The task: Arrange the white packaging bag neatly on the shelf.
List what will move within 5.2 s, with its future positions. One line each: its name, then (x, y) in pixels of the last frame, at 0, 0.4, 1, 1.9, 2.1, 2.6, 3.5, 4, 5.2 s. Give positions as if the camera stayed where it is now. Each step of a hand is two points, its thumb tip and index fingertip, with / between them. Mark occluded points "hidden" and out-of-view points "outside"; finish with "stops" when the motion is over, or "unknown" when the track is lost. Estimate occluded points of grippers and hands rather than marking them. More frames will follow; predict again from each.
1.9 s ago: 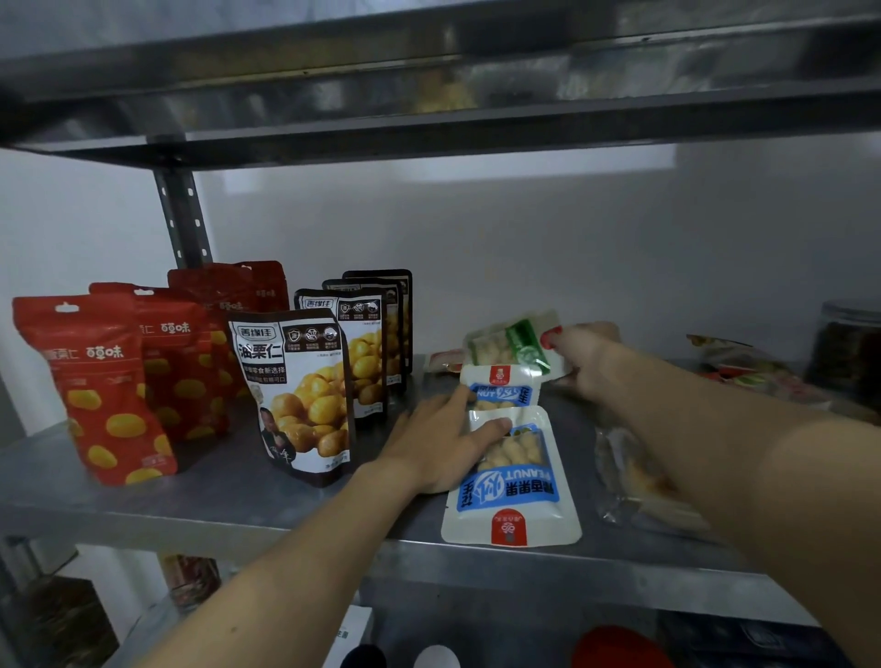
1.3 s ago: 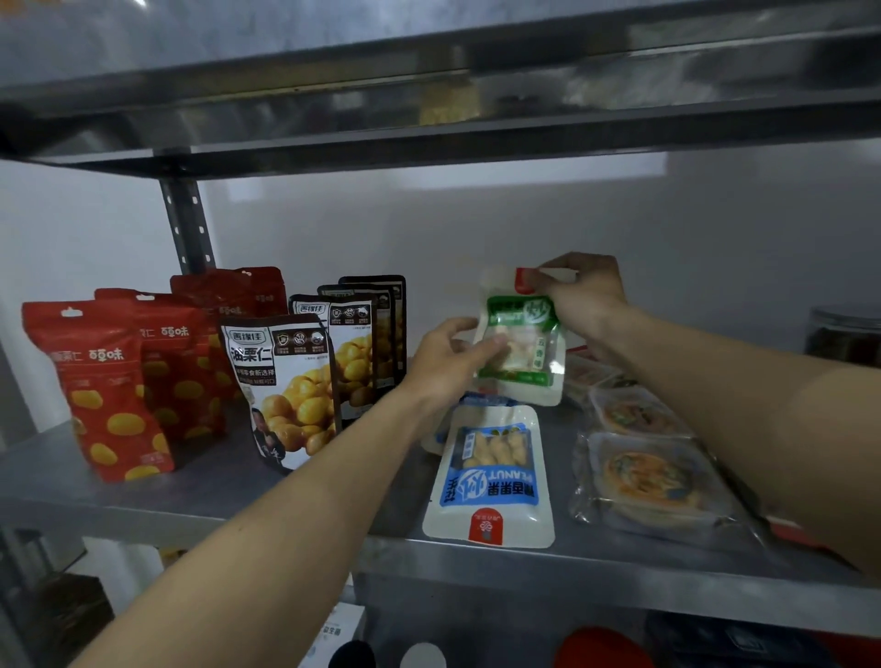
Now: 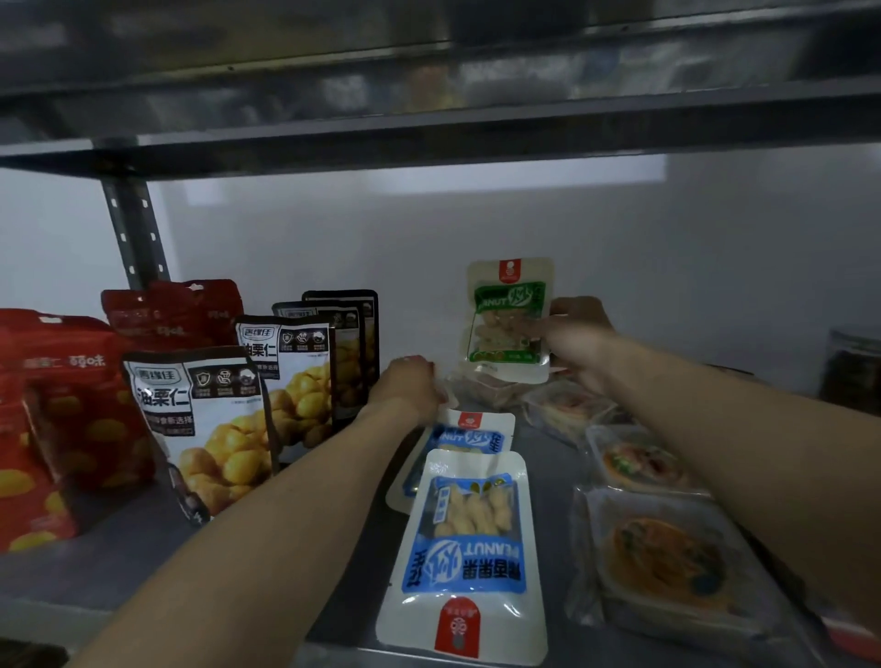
white peanut bag with green label: (507, 321) (517, 323) (526, 326) (491, 345) (491, 351) (490, 361) (445, 357) (453, 356) (461, 377)
white peanut bag with red label: (460, 390) (446, 391) (451, 396) (438, 310) (449, 291) (481, 279) (456, 301) (457, 295) hidden
white peanut bag with blue label: (454, 448) (454, 448) (454, 448) (454, 448) (454, 448) (454, 448) (478, 439) stops
left hand: (424, 387)/(417, 378) (425, 385)/(411, 378) (445, 377)/(429, 366) (471, 347)/(454, 333) (480, 368)/(457, 329) (479, 367)/(454, 309) (506, 475)/(479, 413) (507, 485)/(484, 422) (499, 483)/(476, 420)
right hand: (518, 323)/(522, 320) (526, 327)/(530, 320) (526, 329)/(537, 323) (494, 354)/(491, 349) (485, 357)/(482, 349) (479, 358)/(491, 341) (437, 351)/(438, 345) (445, 346)/(452, 348) (451, 371)/(469, 373)

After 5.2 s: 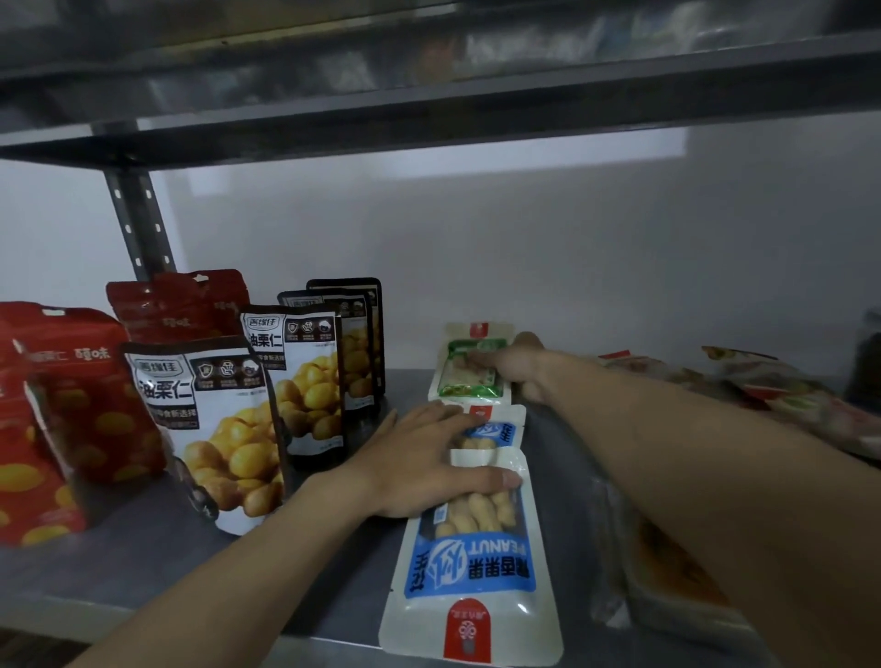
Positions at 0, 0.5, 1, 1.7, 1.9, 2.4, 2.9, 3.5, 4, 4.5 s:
white peanut bag with green label: (472, 366) (464, 385) (462, 381) stops
white peanut bag with blue label: (472, 551) (469, 550) (472, 542) (478, 519) (479, 520) (478, 516) (486, 512) (482, 504) (481, 508) (478, 513)
white peanut bag with blue label: (486, 434) (480, 433) (474, 427) (460, 414) (470, 408) (474, 424) (464, 430) (467, 416) (472, 414) (476, 413)
left hand: (513, 476)/(488, 411) (503, 470)/(483, 408) (497, 460)/(476, 402) (491, 447)/(450, 378) (497, 447)/(462, 386) (496, 465)/(451, 391) (501, 536)/(444, 473) (443, 364)/(455, 400) (436, 351)/(477, 390) (426, 335)/(480, 376)
right hand: (462, 360)/(480, 362) (455, 370)/(493, 365) (463, 350)/(492, 349) (482, 394)/(499, 387) (495, 382)/(511, 378) (519, 372)/(539, 377) (471, 496)/(510, 462) (478, 397)/(492, 410) (481, 387)/(469, 400) (470, 369)/(462, 387)

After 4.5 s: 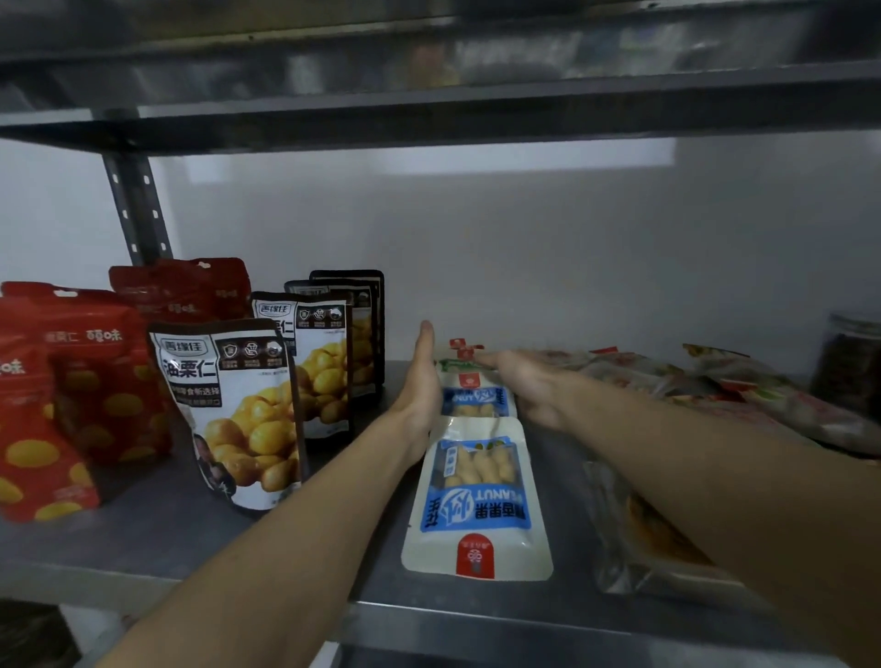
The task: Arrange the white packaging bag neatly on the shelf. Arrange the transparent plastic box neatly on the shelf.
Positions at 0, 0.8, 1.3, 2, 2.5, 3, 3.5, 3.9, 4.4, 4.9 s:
white peanut bag with blue label: (475, 401) (475, 400) (459, 383) stops
clear plastic mooncake box: (661, 537) (661, 537) (682, 527) (696, 543) stops
clear plastic mooncake box: hidden hidden (636, 401) (644, 395) (620, 387) (617, 388) (615, 389) (614, 393) (608, 396) (595, 399)
clear plastic mooncake box: hidden hidden (583, 386) (583, 368) (584, 360) (568, 359) (569, 359) (578, 362) stops
left hand: (431, 325)/(481, 366) (466, 357)/(469, 385) (695, 506)/(665, 447) (631, 409)/(596, 386) (582, 366)/(577, 361) (587, 374)/(579, 355) (575, 371)/(566, 367) (577, 370)/(580, 360) (623, 398)/(587, 369) (590, 387)/(584, 369)
right hand: (469, 359)/(461, 377) (479, 350)/(479, 382) (645, 437)/(623, 403) (661, 394)/(654, 390) (594, 367)/(600, 373) (645, 360)/(668, 362) (592, 369)/(592, 359) (603, 373)/(612, 346) (617, 368)/(629, 360) (599, 373)/(592, 368)

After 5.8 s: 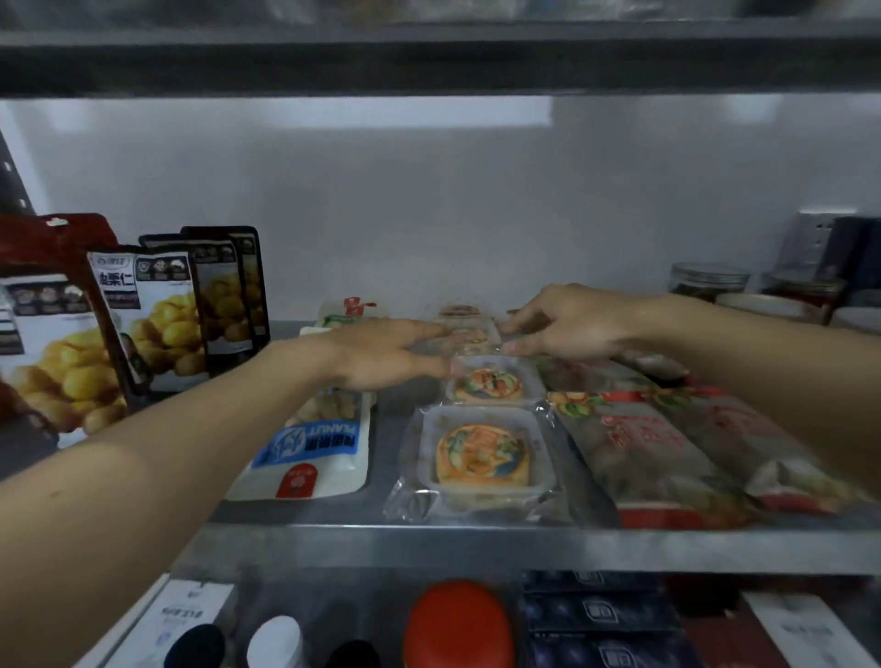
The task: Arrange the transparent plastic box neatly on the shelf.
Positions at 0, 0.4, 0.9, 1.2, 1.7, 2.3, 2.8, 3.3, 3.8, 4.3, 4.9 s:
white peanut bag with blue label: (319, 333) (319, 333) (319, 333) (319, 333) (321, 360) (298, 355) (322, 353) (351, 356) (353, 358) (356, 359) (343, 351)
clear plastic mooncake box: (489, 383) (472, 383) (467, 377) stops
left hand: (465, 364)/(458, 323) (448, 387)/(446, 357) (454, 426)/(446, 351) (465, 493)/(469, 388) (322, 375)/(314, 345) (297, 375)/(317, 374) (284, 307)/(308, 323) (299, 282)/(314, 298) (310, 277)/(319, 296) (318, 278)/(331, 292) (340, 338)/(340, 312)
right hand: (497, 343)/(499, 336) (475, 383)/(479, 378) (459, 405)/(458, 360) (461, 462)/(454, 390) (342, 351)/(368, 340) (322, 384)/(334, 386) (344, 302)/(354, 317) (359, 301)/(363, 316) (364, 304)/(367, 316) (362, 302)/(377, 314) (360, 339)/(381, 279)

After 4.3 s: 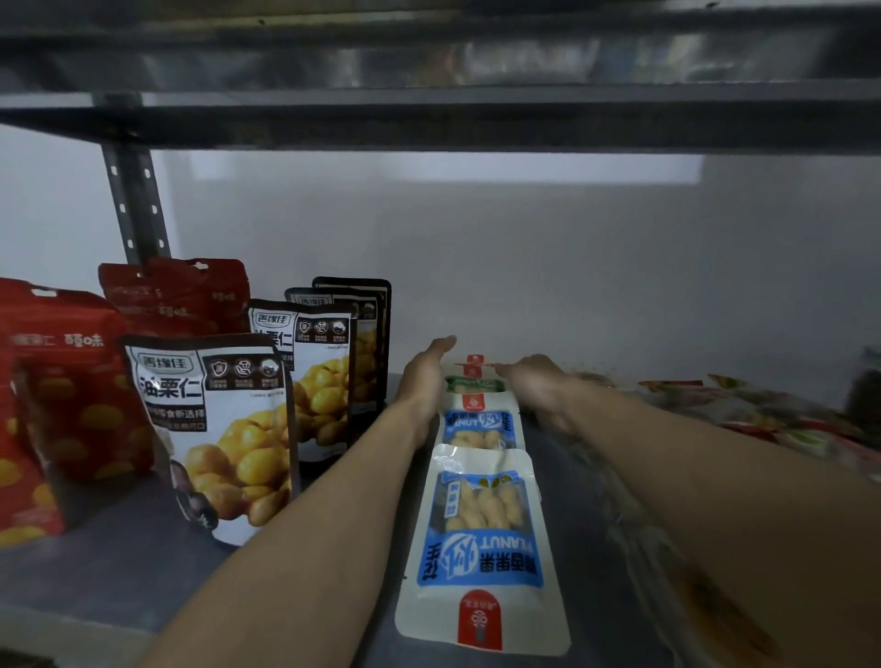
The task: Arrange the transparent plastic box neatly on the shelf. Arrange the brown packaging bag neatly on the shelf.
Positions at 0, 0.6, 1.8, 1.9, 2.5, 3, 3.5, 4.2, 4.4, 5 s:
clear plastic mooncake box: (709, 609) (709, 609) (747, 623) (754, 630) (785, 621) stops
left hand: (456, 339)/(466, 354) (510, 421)/(496, 385) (804, 660)/(751, 537) (801, 660)/(744, 536) outside outside outside outside outside outside
right hand: (491, 365)/(499, 376) (533, 424)/(542, 350) (729, 567)/(692, 512) (741, 556)/(709, 487) outside outside outside outside outside outside

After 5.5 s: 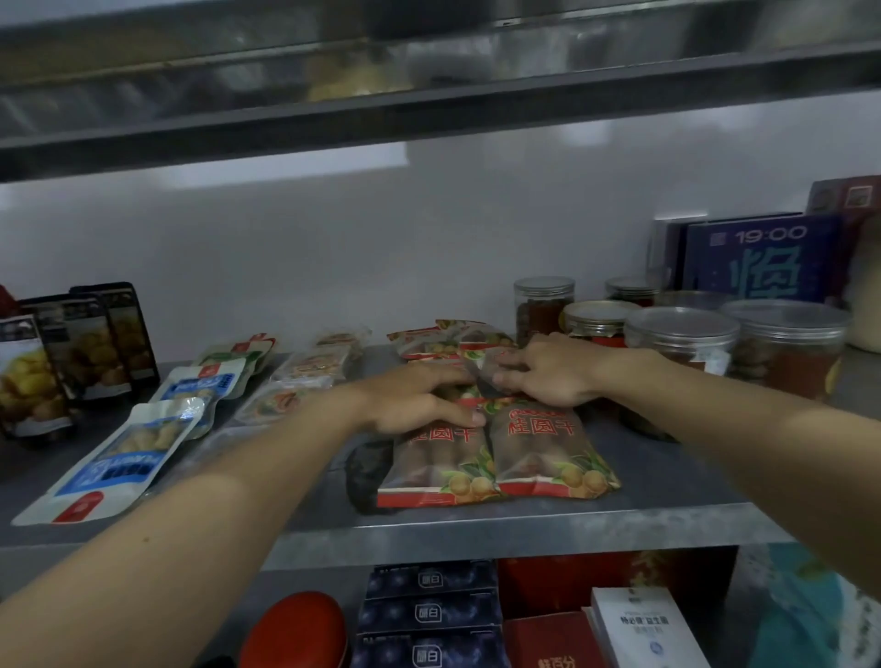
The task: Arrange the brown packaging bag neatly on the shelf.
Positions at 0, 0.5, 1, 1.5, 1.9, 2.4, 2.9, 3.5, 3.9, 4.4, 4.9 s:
brown dried longan bag: (418, 343) (418, 343) (418, 343) (418, 343) (418, 343) (434, 347) (439, 348) (435, 340) (427, 344) stops
left hand: (485, 411)/(485, 371) (474, 411)/(466, 368) (482, 427)/(465, 373) (482, 430)/(465, 376) (470, 394)/(456, 350) (435, 347)/(431, 333) (455, 347)/(453, 340) (454, 358)/(452, 338) (461, 401)/(462, 352) (463, 446)/(455, 378) (485, 467)/(474, 391)
right hand: (489, 371)/(487, 357) (484, 386)/(492, 362) (481, 411)/(500, 362) (479, 413)/(497, 362) (475, 359)/(488, 337) (511, 340)/(492, 322) (487, 322)/(485, 309) (451, 355)/(465, 342) (446, 361)/(462, 349) (448, 400)/(465, 362) (477, 425)/(492, 377)

